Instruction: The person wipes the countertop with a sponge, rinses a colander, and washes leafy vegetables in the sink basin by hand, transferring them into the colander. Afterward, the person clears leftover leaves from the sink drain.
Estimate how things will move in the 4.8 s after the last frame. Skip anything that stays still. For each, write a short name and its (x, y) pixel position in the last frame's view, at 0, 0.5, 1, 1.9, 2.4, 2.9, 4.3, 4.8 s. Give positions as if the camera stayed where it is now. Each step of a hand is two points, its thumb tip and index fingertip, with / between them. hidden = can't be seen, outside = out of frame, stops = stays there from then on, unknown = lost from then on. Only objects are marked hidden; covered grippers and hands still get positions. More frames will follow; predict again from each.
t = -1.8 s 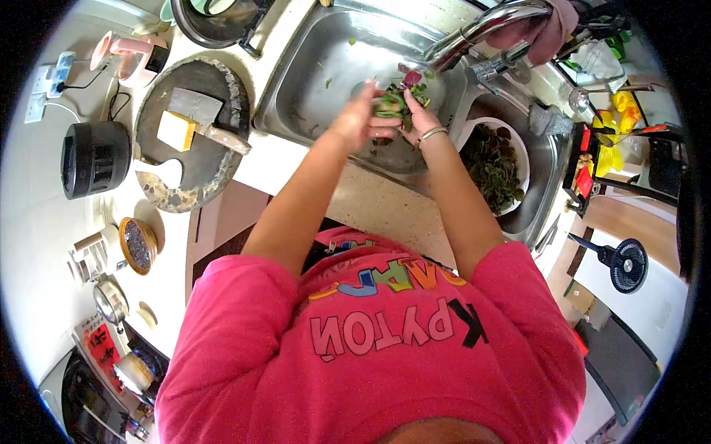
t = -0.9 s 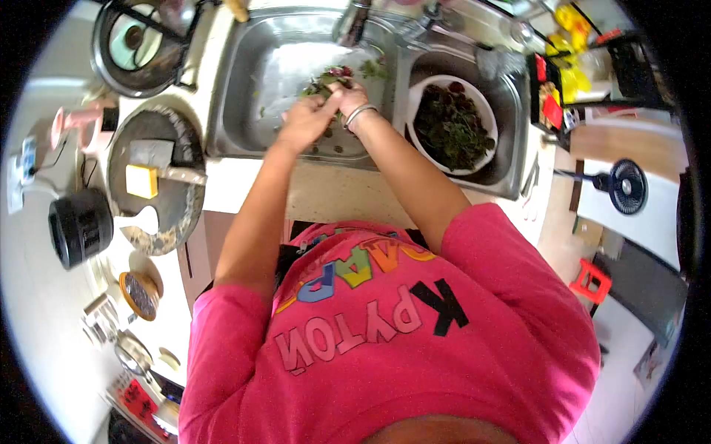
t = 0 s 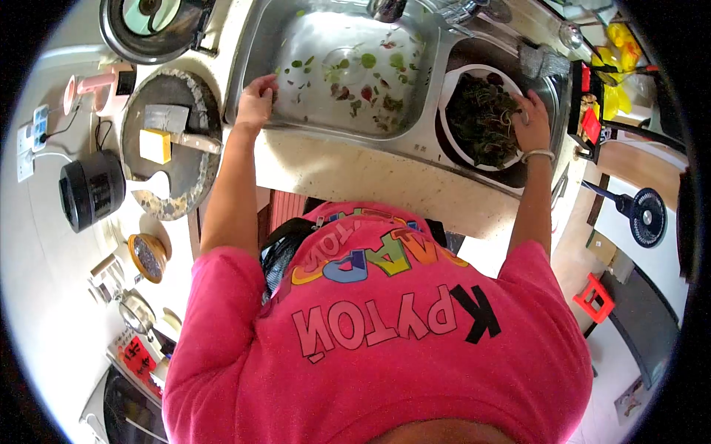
small handful of green and purple leaves: hidden hidden hidden (296, 55) (291, 110) hidden (286, 74) (272, 69)
left hand: (270, 89)/(271, 78) (261, 102)/(263, 96) (264, 102)/(264, 97) (266, 104)/(266, 104) (267, 102)/(268, 102) (267, 102)/(267, 102) (280, 66)/(295, 54) (273, 54)/(275, 53)
right hand: (513, 112)/(511, 95) (381, 84)/(368, 63) (381, 137)/(370, 121) (283, 50)/(281, 54) (273, 104)/(273, 112) (353, 36)/(358, 46) (282, 93)/(290, 80) (379, 52)/(392, 48)

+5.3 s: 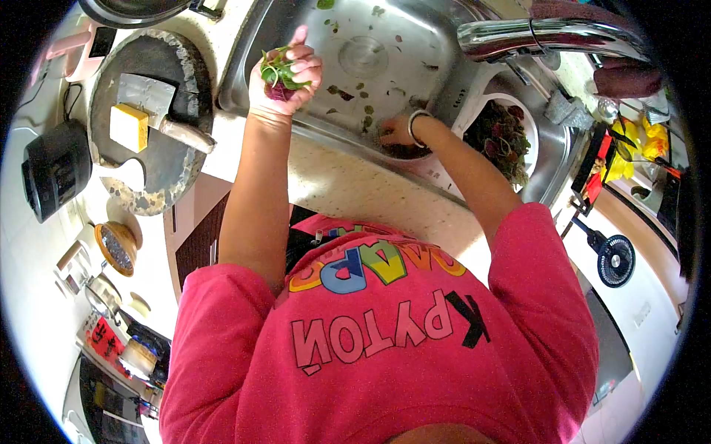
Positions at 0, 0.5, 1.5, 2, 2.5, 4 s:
small handful of green and purple leaves: (279, 75) (321, 87) (276, 58) (259, 96) (313, 86) (276, 86)
left hand: (275, 49)/(301, 31) (328, 47)/(351, 55) (252, 26)/(247, 44) (240, 65)/(260, 39) (298, 48)/(320, 59) (277, 81)/(272, 75)
right hand: (383, 147)/(391, 133) (394, 77)/(383, 100) (411, 62)/(417, 56) (320, 115)/(321, 111) (456, 57)/(374, 42) (374, 47)/(379, 38)

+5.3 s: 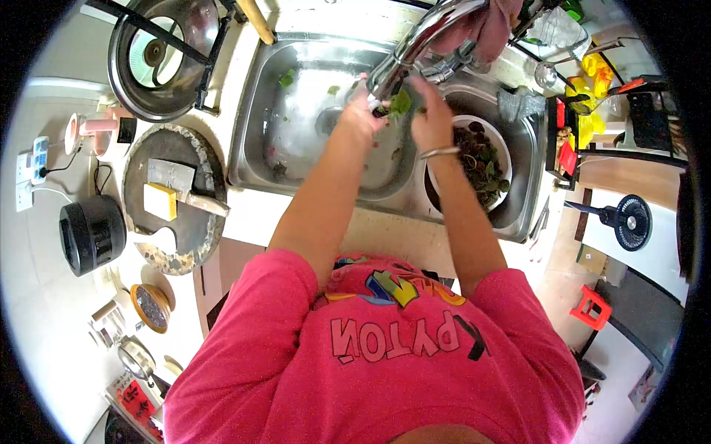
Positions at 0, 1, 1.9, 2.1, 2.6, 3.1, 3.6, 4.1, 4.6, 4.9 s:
left hand: (362, 72)/(381, 81) (474, 200)/(453, 153) (339, 81)/(338, 80) (343, 93)/(348, 98) (356, 98)/(375, 111) (279, 166)/(271, 164) (277, 170)/(273, 172) stops
right hand: (415, 103)/(414, 81) (460, 150)/(441, 144) (344, 77)/(340, 77) (367, 92)/(365, 86) (360, 111)/(358, 108) (339, 187)/(350, 181) (363, 84)/(355, 78) (304, 145)/(292, 147) (372, 80)/(368, 79) (387, 143)/(381, 147)

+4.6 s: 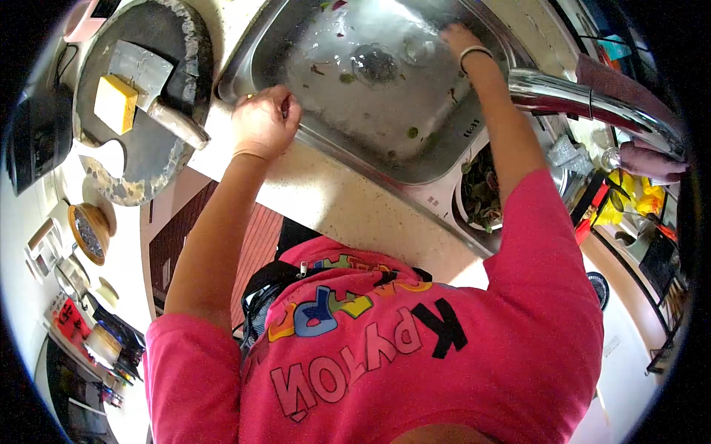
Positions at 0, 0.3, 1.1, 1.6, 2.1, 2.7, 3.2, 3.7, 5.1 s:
clump of wet leaf scraps: hidden hidden outside (300, 69) (372, 61) (375, 64) (377, 67) (389, 65) (384, 56)
right hand: (451, 42)/(445, 38) (428, 115)/(418, 115) outside (284, 50)/(282, 64) (369, 67)/(374, 63) (369, 79)/(370, 71) (374, 83)/(371, 69) (373, 65)/(370, 63) (362, 41)/(373, 54)

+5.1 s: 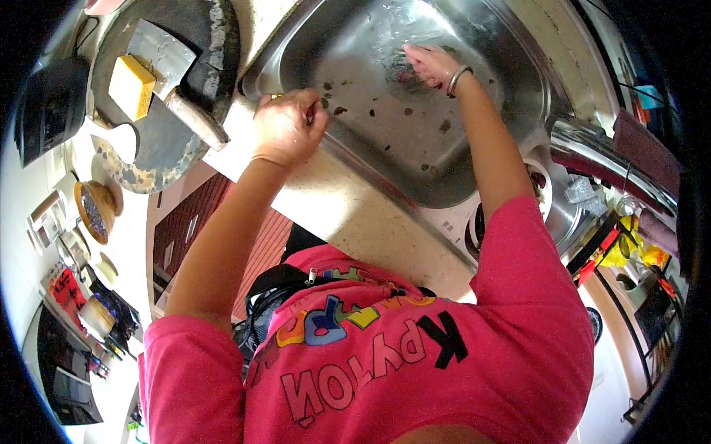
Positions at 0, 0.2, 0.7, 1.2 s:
clump of wet leaf scraps: (420, 70) (408, 73) (406, 71) (421, 88)
right hand: (400, 51)/(409, 67) (407, 82)/(414, 79) (402, 89)/(401, 84) (417, 72)/(413, 76)

